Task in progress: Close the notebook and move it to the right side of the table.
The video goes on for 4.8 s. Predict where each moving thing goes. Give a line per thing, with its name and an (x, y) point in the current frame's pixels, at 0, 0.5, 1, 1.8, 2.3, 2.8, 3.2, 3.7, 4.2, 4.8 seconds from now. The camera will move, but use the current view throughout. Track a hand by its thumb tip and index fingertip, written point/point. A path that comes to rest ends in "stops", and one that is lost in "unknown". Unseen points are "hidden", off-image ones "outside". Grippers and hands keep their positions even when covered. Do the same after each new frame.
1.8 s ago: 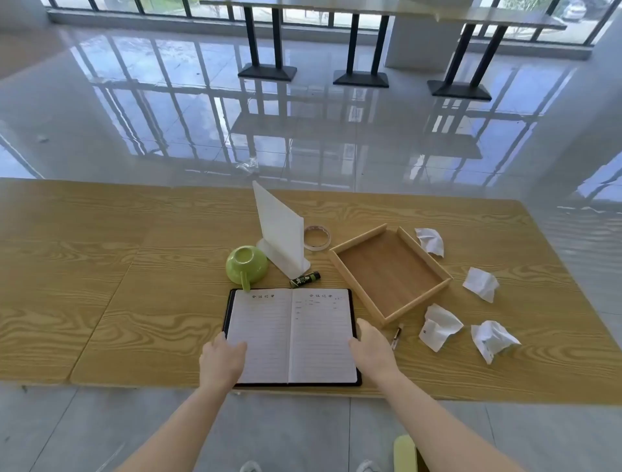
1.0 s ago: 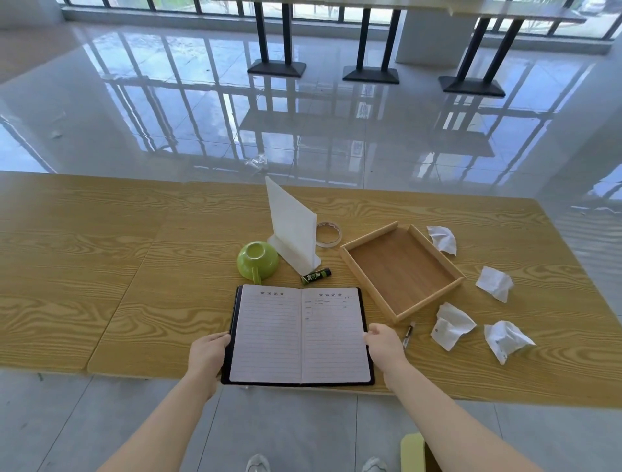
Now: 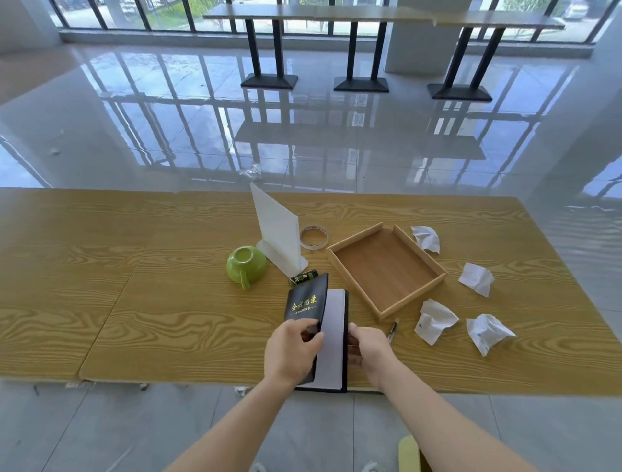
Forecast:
black notebook: (316, 331) (321, 336) (308, 334) (310, 334) (311, 331) (304, 333) (286, 335) (282, 333) (297, 328) (305, 335)
pen: (392, 333) (392, 333) (392, 333) (391, 349) (392, 361) (347, 346) (307, 332) (274, 351) hidden hidden
left hand: (322, 331)/(318, 319) (321, 363)/(323, 341) (318, 391)/(315, 344) (312, 393)/(311, 354) (308, 381)/(310, 353) (276, 363)/(281, 344) (251, 361)/(253, 364) (249, 364)/(251, 353) (290, 390)/(294, 355) (288, 363)/(285, 343)
right hand: (349, 326)/(340, 334) (341, 337)/(345, 333) (368, 338)/(368, 330) (391, 347)/(395, 348) (390, 362)/(393, 361) (347, 350)/(348, 347) (309, 337)/(308, 339) (294, 345)/(280, 336) (335, 329)/(321, 336) (328, 345)/(336, 329)

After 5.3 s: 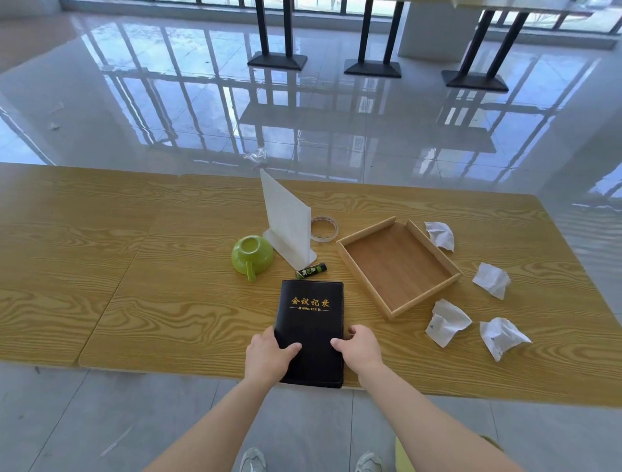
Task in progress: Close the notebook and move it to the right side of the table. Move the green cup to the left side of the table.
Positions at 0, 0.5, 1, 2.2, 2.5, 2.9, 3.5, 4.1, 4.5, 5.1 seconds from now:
black notebook: (311, 332) (323, 337) (360, 322) (564, 291) (564, 290) (565, 285) (546, 258) (541, 239) (543, 239) (550, 242)
left hand: (298, 342)/(283, 336) (310, 352)/(299, 342) (343, 332)/(333, 321) (552, 302)/(545, 291) (564, 312)/(553, 297) (552, 313)/(559, 293) (546, 297)/(554, 265) (538, 273)/(546, 244) (541, 272)/(547, 243) (521, 255)/(518, 226)
right hand: (333, 340)/(350, 328) (348, 347)/(349, 341) (384, 339)/(387, 333) (591, 303)/(585, 297) (594, 302)/(587, 295) (583, 312)/(599, 290) (563, 284)/(573, 269) (554, 262)/(565, 250) (555, 260)/(566, 249) (547, 252)/(559, 238)

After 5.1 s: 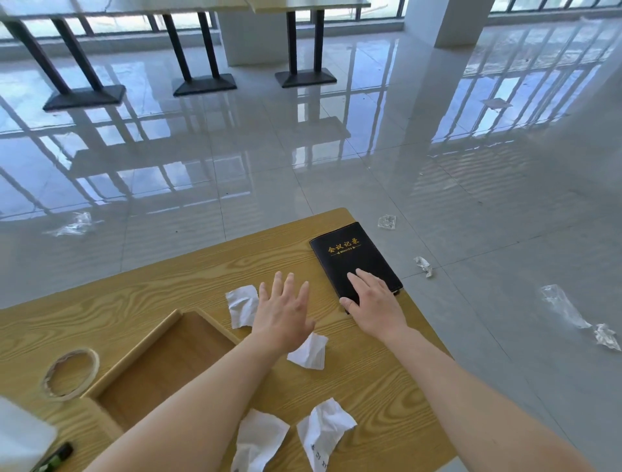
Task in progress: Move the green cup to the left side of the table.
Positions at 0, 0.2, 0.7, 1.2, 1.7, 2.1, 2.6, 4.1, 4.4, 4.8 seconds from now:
left hand: (316, 315)/(305, 276) (289, 337)/(275, 295) (178, 391)/(147, 346) outside/(36, 447) outside outside outside outside outside outside
right hand: (343, 296)/(352, 271) (321, 316)/(330, 287) (234, 347)/(240, 313) (191, 379)/(202, 344) (206, 377)/(219, 342) (131, 426)/(133, 395) (79, 464)/(79, 441) outside outside outside

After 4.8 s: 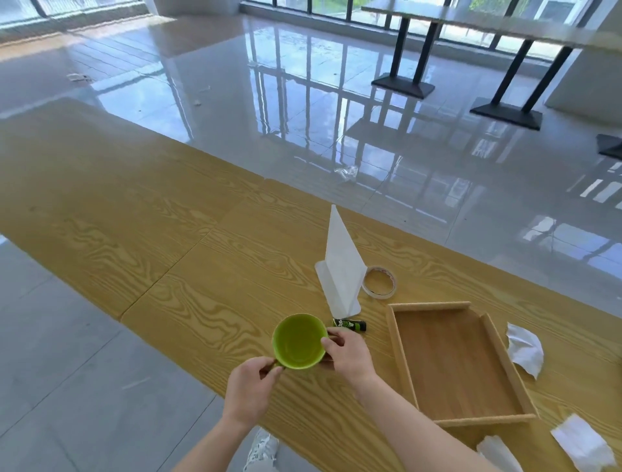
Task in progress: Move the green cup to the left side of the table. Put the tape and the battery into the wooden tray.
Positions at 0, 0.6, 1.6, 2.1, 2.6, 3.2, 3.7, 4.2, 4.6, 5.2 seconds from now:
green cup: (299, 342) (247, 274) (198, 248) stops
white sign stand: (343, 265) (343, 265) (343, 265) (343, 265) (343, 265) (343, 265) (343, 265) (340, 260) (320, 261) (317, 259)
wooden tray: (457, 364) (457, 364) (457, 364) (457, 364) (457, 364) (457, 364) (457, 364) (449, 359) (414, 362) (393, 345)
roll of clear tape: (379, 282) (379, 282) (379, 282) (379, 282) (379, 282) (379, 282) (379, 282) (379, 282) (379, 282) (373, 264)
left hand: (282, 367)/(279, 378) (228, 292)/(229, 293) (181, 265)/(181, 264) (182, 263)/(180, 260) (174, 265)/(169, 254) (204, 274)/(204, 259) (295, 305)/(295, 277) (364, 254)/(340, 233) (302, 249)/(310, 224) (302, 255)/(310, 233)
right hand: (324, 340)/(324, 332) (268, 270)/(266, 265) (218, 242)/(217, 238) (216, 242)/(219, 237) (220, 240)/(226, 236) (236, 256)/(243, 250) (324, 319)/(327, 311) (398, 368)/(401, 367) (353, 354)/(355, 354) (357, 272)/(364, 268)

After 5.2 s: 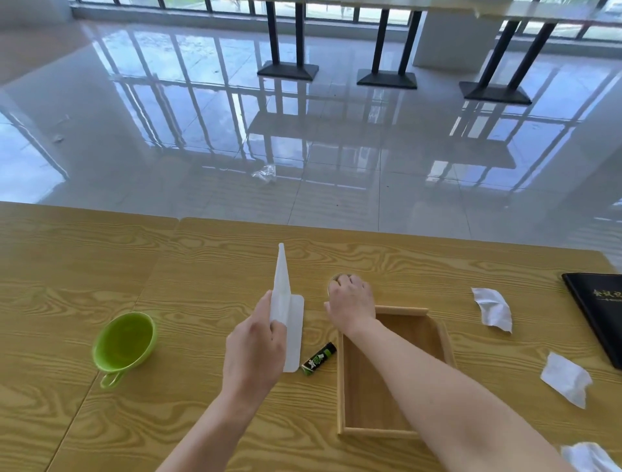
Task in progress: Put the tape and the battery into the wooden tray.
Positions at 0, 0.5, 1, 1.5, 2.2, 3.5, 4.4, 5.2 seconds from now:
white sign stand: (283, 307) (258, 315) (264, 321) (253, 316) (214, 279) (176, 240) (183, 233) (174, 222)
wooden tray: (394, 370) (394, 370) (390, 370) (370, 355) (322, 305) (278, 272) (262, 274) (262, 274)
roll of clear tape: (342, 285) (304, 325) (301, 342) (301, 342) (250, 275) (228, 249) stops
left hand: (269, 320)/(268, 287) (235, 336)/(236, 305) (242, 341)/(249, 312) (237, 336)/(245, 306) (200, 286)/(209, 270) (170, 246)/(158, 227) (151, 247)/(155, 250) (143, 234)/(146, 225)
right hand: (328, 299)/(333, 290) (326, 338)/(313, 345) (440, 377)/(450, 355) (428, 364)/(429, 354) (369, 313)/(372, 315) (314, 268)/(325, 251) (190, 208)/(179, 191) (172, 198)/(158, 187)

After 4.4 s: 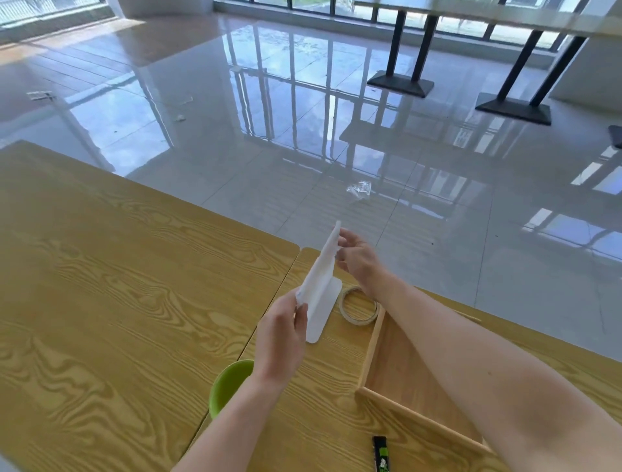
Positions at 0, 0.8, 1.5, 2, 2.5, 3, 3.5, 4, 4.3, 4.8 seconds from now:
white sign stand: (321, 280) (310, 262) (304, 260) stops
wooden tray: (423, 380) (423, 380) (423, 380) (423, 380) (428, 365) (427, 361) stops
roll of clear tape: (359, 305) (359, 305) (359, 305) (359, 305) (359, 305) (359, 305) (357, 301) (392, 307) (426, 334) (416, 327)
black and green battery: (381, 454) (381, 454) (381, 454) (381, 454) (376, 442) (396, 353) (393, 327) (389, 313) stops
left hand: (300, 304)/(304, 309) (291, 283)/(293, 270) (286, 286)/(277, 264) (325, 377)/(327, 357) (367, 378)/(358, 355) (354, 329)/(349, 312) (349, 312)/(348, 314) (383, 329)/(386, 327) (405, 355)/(406, 330) (372, 353)/(367, 325)
right hand: (338, 257)/(328, 232) (318, 237)/(308, 224) (330, 240)/(330, 224) (374, 391)/(375, 390) (377, 454)/(382, 447) (391, 355)/(399, 346) (389, 325)/(401, 320) (412, 312)/(412, 317) (441, 341)/(446, 339) (434, 340)/(441, 329)

